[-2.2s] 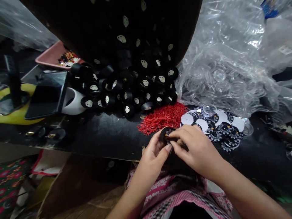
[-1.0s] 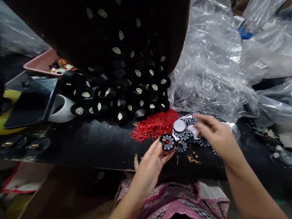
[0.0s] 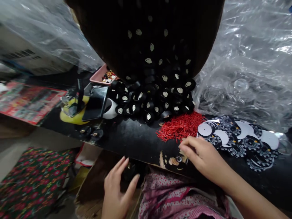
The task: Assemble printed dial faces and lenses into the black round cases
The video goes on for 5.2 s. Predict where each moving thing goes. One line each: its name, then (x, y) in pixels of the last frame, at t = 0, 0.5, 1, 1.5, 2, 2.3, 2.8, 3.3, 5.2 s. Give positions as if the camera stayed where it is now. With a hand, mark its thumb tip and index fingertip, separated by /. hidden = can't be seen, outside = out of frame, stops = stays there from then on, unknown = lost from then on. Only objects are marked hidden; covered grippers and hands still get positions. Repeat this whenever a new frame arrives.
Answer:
black round case: (149, 117) (146, 119) (180, 143) (188, 146) (189, 150) (184, 160) (168, 148) (172, 147) (184, 150)
printed dial face: hidden (205, 129) (197, 146) (192, 148) (192, 152) (186, 161) (169, 148) (173, 147) (187, 152)
red gauge needle: hidden hidden hidden hidden hidden hidden hidden (183, 146) (188, 153)
left hand: (141, 173)/(133, 159) (153, 119)/(143, 110) (171, 139)/(179, 137) (184, 145)/(185, 137) (193, 156)/(192, 144) (186, 164)/(186, 153) (169, 148)/(169, 143) (173, 146)/(175, 141) (186, 153)/(185, 145)
right hand: (180, 147)/(179, 153) (203, 133)/(203, 125) (199, 148)/(191, 143) (197, 144)/(192, 142) (195, 150)/(196, 145) (194, 160)/(187, 154) (186, 139)/(188, 144) (184, 143)/(186, 146) (191, 154)/(197, 165)

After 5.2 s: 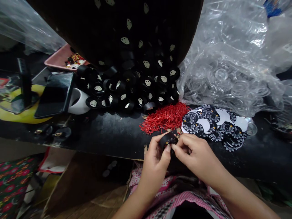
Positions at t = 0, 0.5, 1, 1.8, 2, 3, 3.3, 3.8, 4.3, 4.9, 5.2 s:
black round case: (168, 141) (167, 138) (172, 138) (175, 141) (174, 147) hidden hidden hidden hidden hidden hidden
black round case: (149, 107) (149, 107) (149, 107) (149, 107) (149, 107) (149, 107) (149, 107) (149, 107) (149, 107) (144, 107) (150, 125)
clear round lens: hidden hidden (199, 102) (176, 142) (175, 149) hidden hidden hidden hidden hidden hidden
red gauge needle: (172, 144) (172, 141) (172, 138) hidden hidden hidden hidden hidden hidden hidden hidden
left hand: (169, 144)/(168, 136) (165, 137)/(171, 132) (167, 136)/(170, 129) (177, 143)/(174, 126) (179, 150)/(176, 130) (121, 176)/(122, 162) (170, 137)/(172, 130) (162, 130)/(161, 122) (154, 124)/(149, 115) (145, 109)/(143, 104) (145, 122)/(145, 122)
right hand: (174, 144)/(180, 154) (173, 137)/(172, 143) (197, 102)/(198, 101) (173, 124)/(178, 135) (171, 129)/(177, 142) unknown

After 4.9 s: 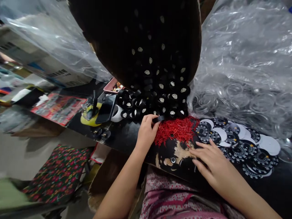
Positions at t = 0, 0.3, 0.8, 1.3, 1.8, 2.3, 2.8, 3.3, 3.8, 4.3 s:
black round case: (158, 119) (162, 135) (170, 154) (182, 158) (182, 149) (178, 151) (178, 146) (183, 152) (175, 161) (167, 151)
printed dial face: hidden hidden hidden hidden hidden (220, 121) (184, 152) (185, 153) (176, 162) (166, 152)
clear round lens: hidden hidden (199, 155) (191, 141) stops
left hand: (159, 121)/(158, 116) (157, 132)/(158, 132) (170, 152)/(172, 147) (174, 152)/(182, 150) (176, 144)/(181, 142) (171, 146)/(179, 143) (172, 144)/(178, 140) (180, 154)/(182, 144) (176, 163)/(177, 153) (166, 150)/(167, 145)
right hand: (195, 160)/(189, 153) (182, 156)/(178, 146) (204, 160)/(198, 148) (206, 159)/(200, 145) (200, 134)/(200, 125) (218, 131)/(211, 122) (189, 149)/(187, 150) (187, 148)/(189, 151) (183, 160)/(178, 157) (184, 142)/(187, 144)

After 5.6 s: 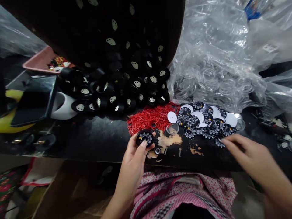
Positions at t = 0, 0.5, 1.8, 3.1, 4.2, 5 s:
black round case: (145, 139) (137, 144) (159, 138) (159, 141) (154, 142) (158, 142)
printed dial face: (146, 139) (137, 144) (160, 139) (161, 143) (155, 142) (159, 142)
clear round lens: (173, 129) (173, 129) (173, 129) (173, 129) (177, 127) (159, 141)
left hand: (145, 138)/(145, 132) (136, 143)/(138, 138) (161, 141)/(160, 132) (163, 145)/(162, 135) (154, 140)/(158, 137) (159, 140)/(162, 132)
right hand: (217, 143)/(219, 148) (167, 133)/(166, 132) (165, 141)/(166, 148) (166, 144)/(166, 148) (174, 129)/(175, 122) (168, 143)/(160, 141)

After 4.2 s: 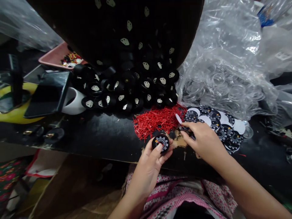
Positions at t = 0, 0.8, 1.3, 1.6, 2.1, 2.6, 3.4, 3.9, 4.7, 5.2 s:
black round case: (161, 144) (166, 143) (163, 156) hidden hidden hidden hidden hidden hidden hidden
black round case: (126, 108) (126, 108) (126, 108) (126, 108) (120, 114) (156, 141) (169, 143) (143, 148) (149, 137) (161, 140)
printed dial face: (179, 119) (179, 119) (179, 119) (179, 119) (180, 115) (174, 135) (172, 144) (143, 149) (148, 137) (163, 140)
clear round lens: (183, 130) (167, 143) hidden hidden hidden hidden hidden hidden hidden hidden
left hand: (161, 142)/(164, 138) (166, 142)/(169, 134) (165, 160)/(165, 146) (110, 162)/(107, 148) (130, 117)/(117, 104) (148, 134)/(158, 130) (173, 148)/(171, 137) (145, 147)/(144, 142) (150, 138)/(147, 128) (163, 143)/(161, 137)
right hand: (181, 131)/(181, 124) (176, 146)/(168, 143) (165, 136)/(169, 152) (156, 146)/(158, 156) (179, 124)/(178, 117) (176, 131)/(173, 130) (174, 141)/(177, 139) (160, 129)/(161, 130) (164, 142)/(164, 147) (167, 142)/(169, 149)

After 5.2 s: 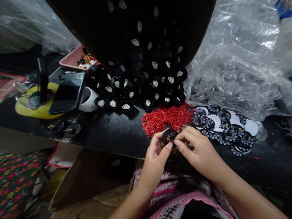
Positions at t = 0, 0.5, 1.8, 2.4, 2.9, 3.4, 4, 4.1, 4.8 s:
black round case: (170, 137) (169, 143) (178, 140) (177, 135) (180, 146) hidden hidden hidden hidden
black round case: (126, 107) (126, 107) (126, 107) (126, 107) (126, 107) (126, 107) (138, 132) (149, 140) (172, 134)
printed dial face: (172, 137) hidden (182, 139) (179, 134) hidden hidden hidden hidden hidden
printed dial face: hidden hidden hidden hidden hidden hidden (202, 117) (201, 118) (191, 132)
clear round lens: hidden hidden (203, 97) (187, 133) (181, 146) hidden hidden hidden hidden
red gauge needle: (172, 140) hidden (179, 140) (178, 135) hidden hidden hidden hidden hidden
left hand: (172, 141)/(170, 134) (170, 147)/(169, 139) (175, 140)/(175, 132) (170, 134)/(177, 130) (185, 146)/(185, 134) (110, 151)/(109, 141) (139, 129)/(134, 125) (152, 136)/(149, 130) (166, 131)/(171, 125)
right hand: (176, 140)/(178, 147) (176, 145)/(179, 155) (200, 103)/(197, 99) (193, 125)/(186, 119) (182, 128)/(185, 143) (163, 147)/(163, 153) (198, 121)/(199, 112) (200, 119)/(200, 115) (191, 128)/(186, 123)

